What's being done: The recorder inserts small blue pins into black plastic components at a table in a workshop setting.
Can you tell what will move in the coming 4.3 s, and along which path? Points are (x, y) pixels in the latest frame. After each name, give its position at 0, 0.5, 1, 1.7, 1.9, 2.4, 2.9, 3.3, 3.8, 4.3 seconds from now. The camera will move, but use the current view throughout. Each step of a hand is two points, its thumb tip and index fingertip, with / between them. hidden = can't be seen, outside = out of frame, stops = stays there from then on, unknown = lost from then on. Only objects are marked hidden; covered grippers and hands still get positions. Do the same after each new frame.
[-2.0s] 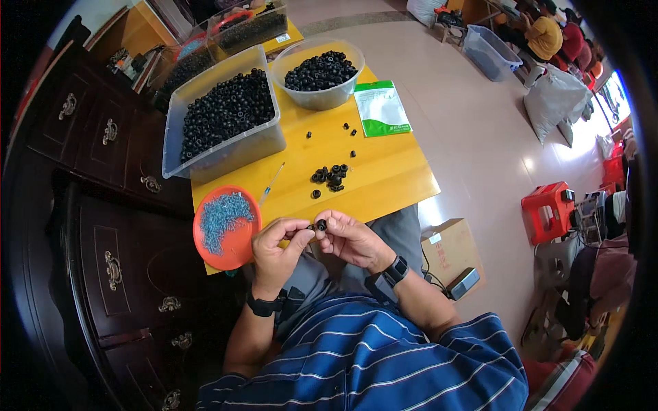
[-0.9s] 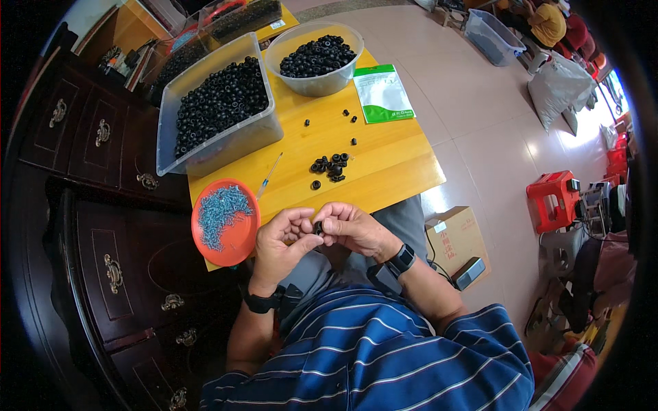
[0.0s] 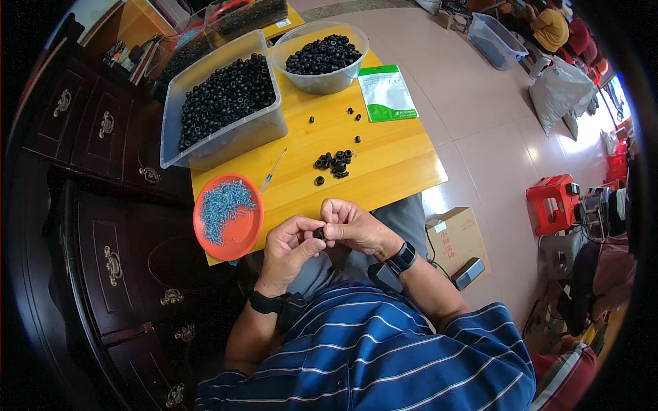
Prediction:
black plastic ring: (319, 233) (316, 249) (317, 245) (314, 248) (315, 248) (307, 250) stops
left hand: (323, 241)/(321, 225) (325, 259)/(322, 239) (329, 252)/(324, 233) (324, 255)/(316, 232) (323, 255)/(316, 234) (317, 254)/(310, 240) stops
right hand: (325, 227)/(330, 222) (324, 249)/(325, 234) (324, 240)/(324, 228) (319, 243)/(323, 231) (319, 241)/(326, 234) (314, 244)/(321, 236) (313, 241)/(321, 231) (313, 248)/(324, 238) stops

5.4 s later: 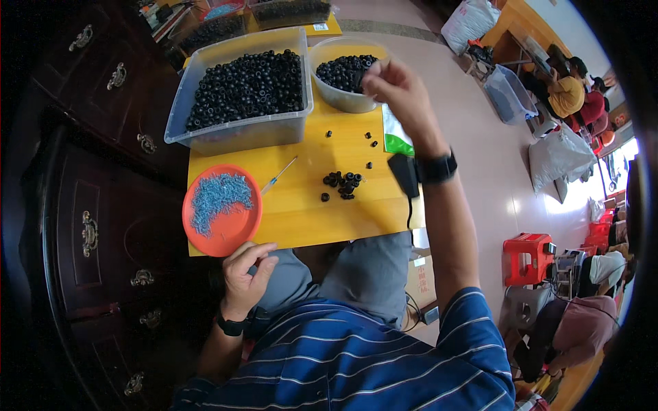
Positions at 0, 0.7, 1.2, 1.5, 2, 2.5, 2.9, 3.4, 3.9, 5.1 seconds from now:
black plastic ring: (325, 197) (325, 197) (325, 197) (325, 197) (325, 197) (323, 196) (322, 197) (316, 204) (312, 229) hidden
left hand: (274, 259)/(272, 245) (236, 218)/(236, 209) (236, 219)/(235, 213) (237, 217)/(237, 212) (238, 218)/(240, 212) (239, 218)/(242, 209) (244, 216)/(244, 211) (244, 217)/(244, 215) (246, 214)/(244, 208) (212, 230)/(208, 214)
right hand: (367, 82)/(366, 80) (373, 194)/(373, 192) (370, 196)/(370, 196) (362, 196)/(363, 194) (348, 189)/(354, 180) (339, 193)/(342, 184) (329, 198)/(329, 190) (319, 208)/(324, 201) (316, 226)/(313, 218) (234, 225)/(240, 223)

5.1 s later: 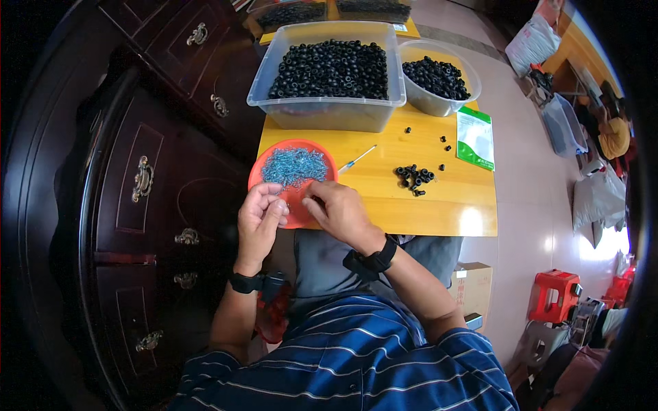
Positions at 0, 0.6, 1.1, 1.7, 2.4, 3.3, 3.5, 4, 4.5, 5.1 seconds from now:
black plastic ring: hidden (347, 220) (354, 230) (366, 222) (381, 214) (416, 225) (421, 223) (441, 223) (417, 223) (401, 226)
left hand: (281, 200)/(279, 184) (315, 214)/(316, 208) (347, 229)/(348, 223) (360, 231)/(364, 222) (385, 217)/(393, 205) (417, 216)/(426, 207) (422, 207)/(427, 198) (415, 195)/(413, 190) (403, 220)/(403, 212) (390, 223)/(396, 215)
right hand: (305, 199)/(310, 199) (348, 219)/(335, 212) (348, 239)/(352, 225) (355, 237)/(368, 230) (374, 218)/(380, 207) (419, 218)/(412, 218) (429, 221)/(421, 216) (447, 225)/(438, 217) (425, 224)/(414, 217) (406, 228)/(399, 219)

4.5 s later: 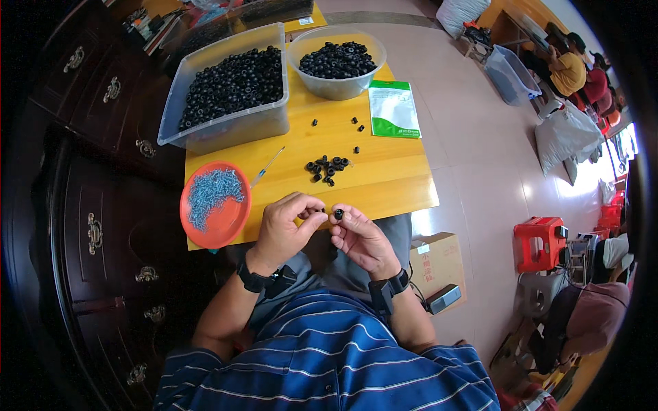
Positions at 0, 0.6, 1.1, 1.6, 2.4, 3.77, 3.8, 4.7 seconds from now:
black plastic ring: (338, 214) (319, 222) (316, 225) (315, 231) (308, 245) (302, 243) (301, 243) (301, 249)
left hand: (321, 214)/(318, 207) (305, 221)/(308, 213) (306, 227)/(309, 220) (306, 235)/(307, 227) (310, 255)/(310, 239) (307, 254)/(305, 234) (306, 253)/(305, 234) (305, 259)/(303, 241)
right hand: (348, 213)/(337, 208) (327, 222)/(319, 215) (324, 224)/(315, 217) (322, 228)/(313, 222) (315, 240)/(318, 226) (308, 235)/(316, 233) stops

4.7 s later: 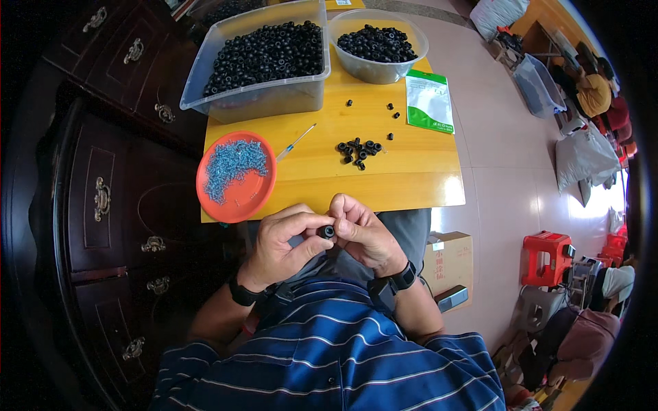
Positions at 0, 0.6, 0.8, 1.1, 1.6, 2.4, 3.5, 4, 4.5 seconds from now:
left hand: (330, 243)/(331, 223) (329, 250)/(330, 227) (329, 255)/(330, 232) (325, 252)/(325, 232) (303, 230)/(307, 217) (251, 194)/(249, 188) (249, 188)/(247, 188) (241, 187)/(239, 184) (262, 199)/(260, 194)
right hand: (339, 221)/(340, 219) (333, 234)/(343, 225) (329, 238)/(343, 228) (324, 236)/(337, 228) (338, 211)/(343, 208) (385, 160)/(385, 160) (388, 153)/(391, 147) (382, 153)/(382, 142) (388, 144)/(394, 134)

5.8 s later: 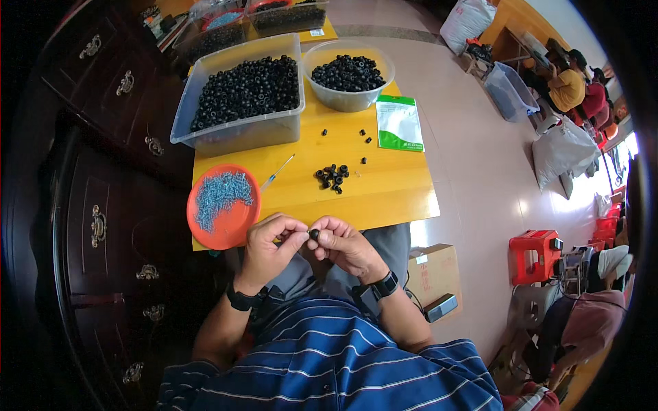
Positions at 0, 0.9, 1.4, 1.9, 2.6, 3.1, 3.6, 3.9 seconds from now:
black plastic ring: (315, 234) (312, 231) (310, 232) (306, 233) (317, 232) (342, 216) (366, 207) (367, 208)
left hand: (302, 235)/(301, 230) (304, 235)/(304, 229) (297, 233)/(298, 227) (298, 236)/(298, 230) (312, 238)/(316, 223) (338, 226)/(342, 203) (328, 208)/(332, 193) (333, 201)/(336, 191)
right hand: (323, 233)/(314, 230) (320, 228)/(313, 226) (319, 231)/(307, 225) (316, 230)/(304, 224) (325, 228)/(312, 224) (353, 216)/(342, 210) (376, 207)/(365, 199) (375, 208)/(362, 199)

